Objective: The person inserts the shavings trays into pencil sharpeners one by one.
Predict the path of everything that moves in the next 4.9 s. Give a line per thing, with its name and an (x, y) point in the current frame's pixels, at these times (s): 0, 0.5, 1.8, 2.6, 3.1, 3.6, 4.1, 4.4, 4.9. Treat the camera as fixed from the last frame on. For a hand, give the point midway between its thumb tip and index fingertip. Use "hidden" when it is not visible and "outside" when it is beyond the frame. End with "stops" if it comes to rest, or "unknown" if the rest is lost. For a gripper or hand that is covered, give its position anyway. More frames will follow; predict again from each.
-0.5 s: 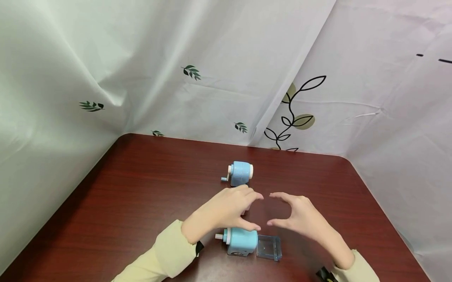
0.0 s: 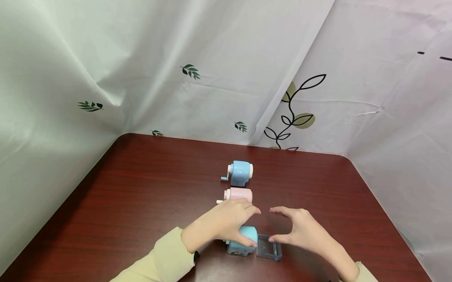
clear plastic shavings tray: (269, 248) (269, 248) (268, 245) (264, 242) (260, 241) (258, 242) stops
left hand: (255, 232) (251, 239) (246, 241) stops
right hand: (267, 228) (266, 246) (269, 251) (264, 249) (260, 248) (256, 248) (253, 247) (252, 245) (249, 245)

